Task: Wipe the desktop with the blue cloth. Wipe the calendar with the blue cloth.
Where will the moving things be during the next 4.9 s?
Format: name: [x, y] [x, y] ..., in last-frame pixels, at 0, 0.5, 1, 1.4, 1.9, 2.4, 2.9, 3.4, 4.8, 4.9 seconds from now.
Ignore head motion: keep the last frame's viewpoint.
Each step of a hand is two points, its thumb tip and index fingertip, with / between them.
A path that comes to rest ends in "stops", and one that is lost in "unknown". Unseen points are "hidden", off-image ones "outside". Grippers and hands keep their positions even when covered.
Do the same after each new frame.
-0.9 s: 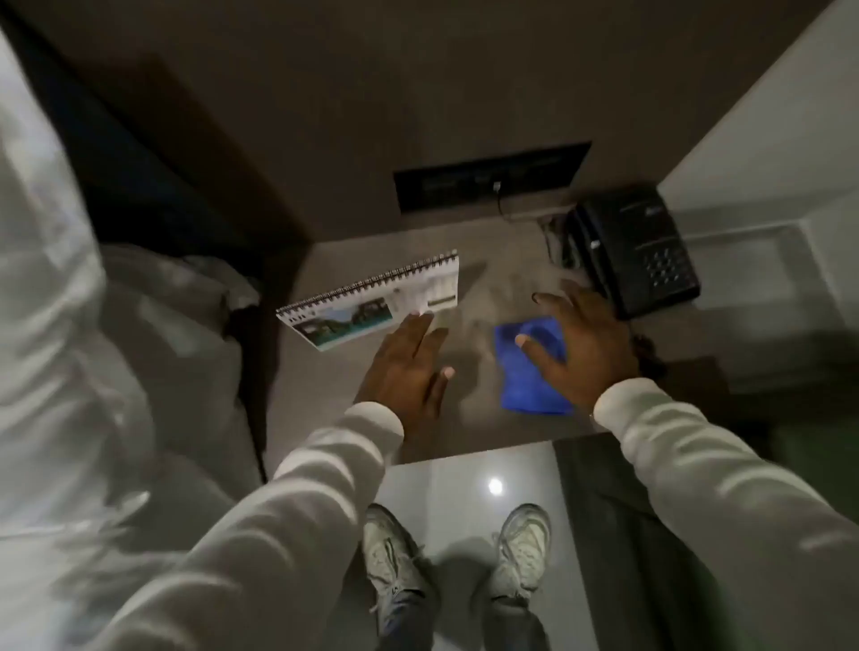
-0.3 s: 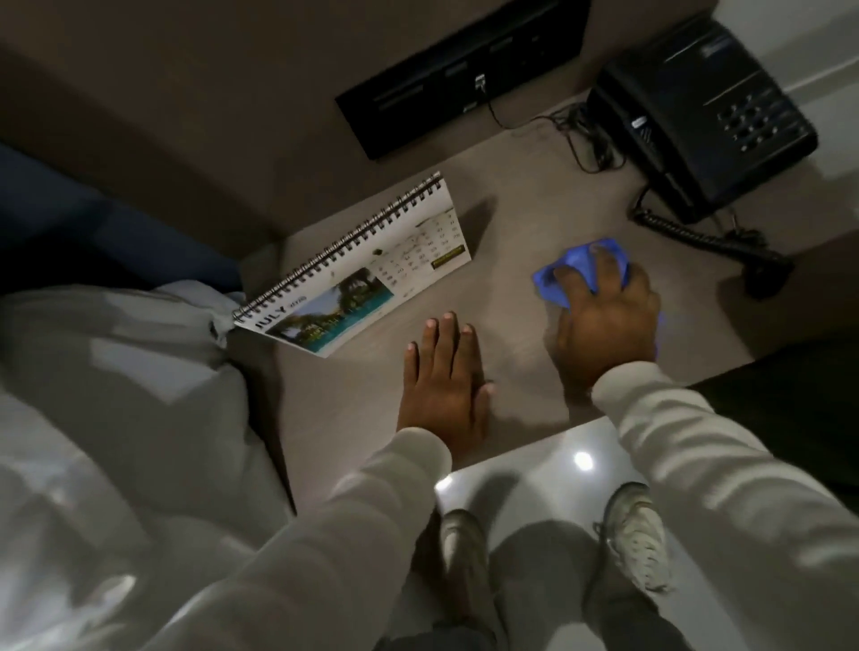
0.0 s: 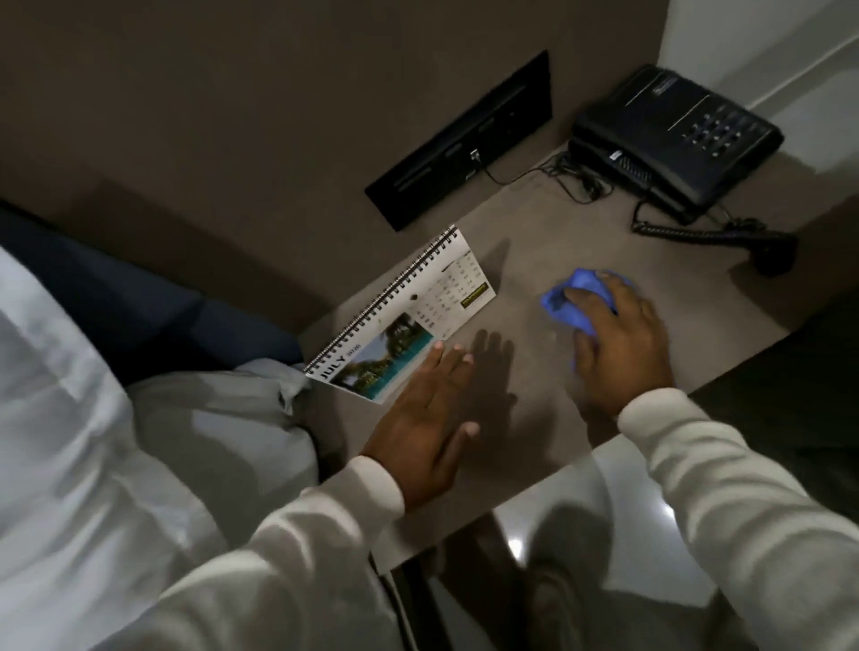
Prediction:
blue cloth: [588, 303] [450, 371] [423, 305] [422, 325] [422, 322] [416, 344] [408, 364] [426, 348] [391, 360] [392, 372]
left hand: [476, 419]/[467, 354] [354, 367]/[353, 285] [372, 380]/[390, 285] [372, 383]/[391, 285] [375, 386]/[391, 284] stops
right hand: [586, 334]/[577, 292] [461, 383]/[452, 343] [434, 308]/[443, 267] [425, 325]/[439, 284] [424, 315]/[445, 274] [419, 337]/[437, 295] [409, 347]/[437, 308] [428, 337]/[450, 295] [400, 372]/[396, 330] [401, 389]/[394, 352]

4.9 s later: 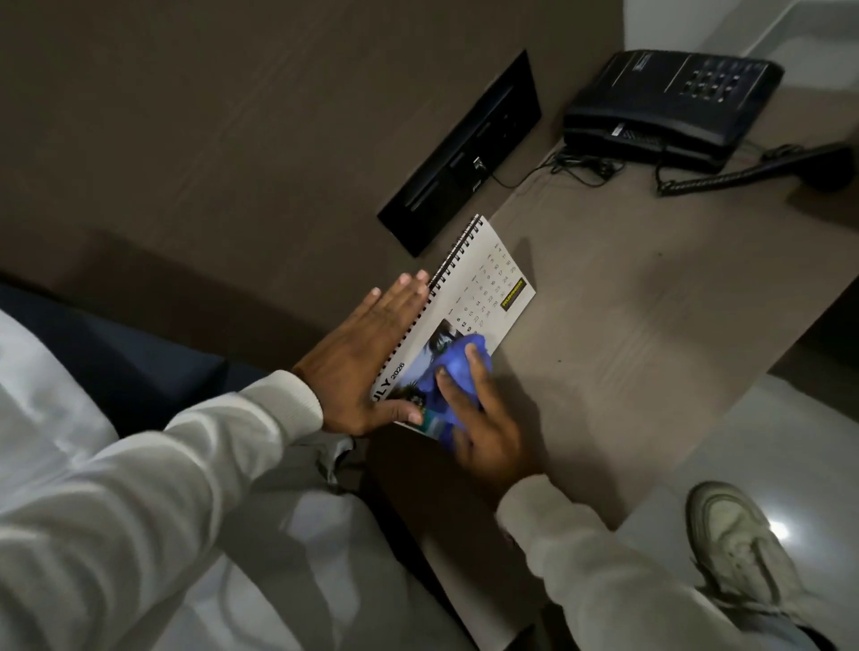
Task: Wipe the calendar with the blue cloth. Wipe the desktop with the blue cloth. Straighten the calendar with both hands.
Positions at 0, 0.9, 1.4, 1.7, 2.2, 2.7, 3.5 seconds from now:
blue cloth: [455, 376] [454, 400] [496, 417] [586, 296] [802, 195] [681, 104] [681, 104]
spiral-bound desk calendar: [454, 325] [452, 327] [450, 330] [458, 318] [445, 301] [441, 322] [411, 290]
left hand: [432, 411]/[422, 286] [432, 409]/[422, 283] [427, 406]/[421, 286] [431, 405]/[418, 288] [413, 334]/[359, 294] [334, 404]/[371, 407] [293, 334]/[335, 333]
right hand: [458, 415]/[442, 371] [460, 412]/[459, 363] [491, 476]/[475, 422] [582, 372]/[554, 336] [790, 280]/[746, 260] [565, 231]/[571, 195] [477, 242]/[462, 179]

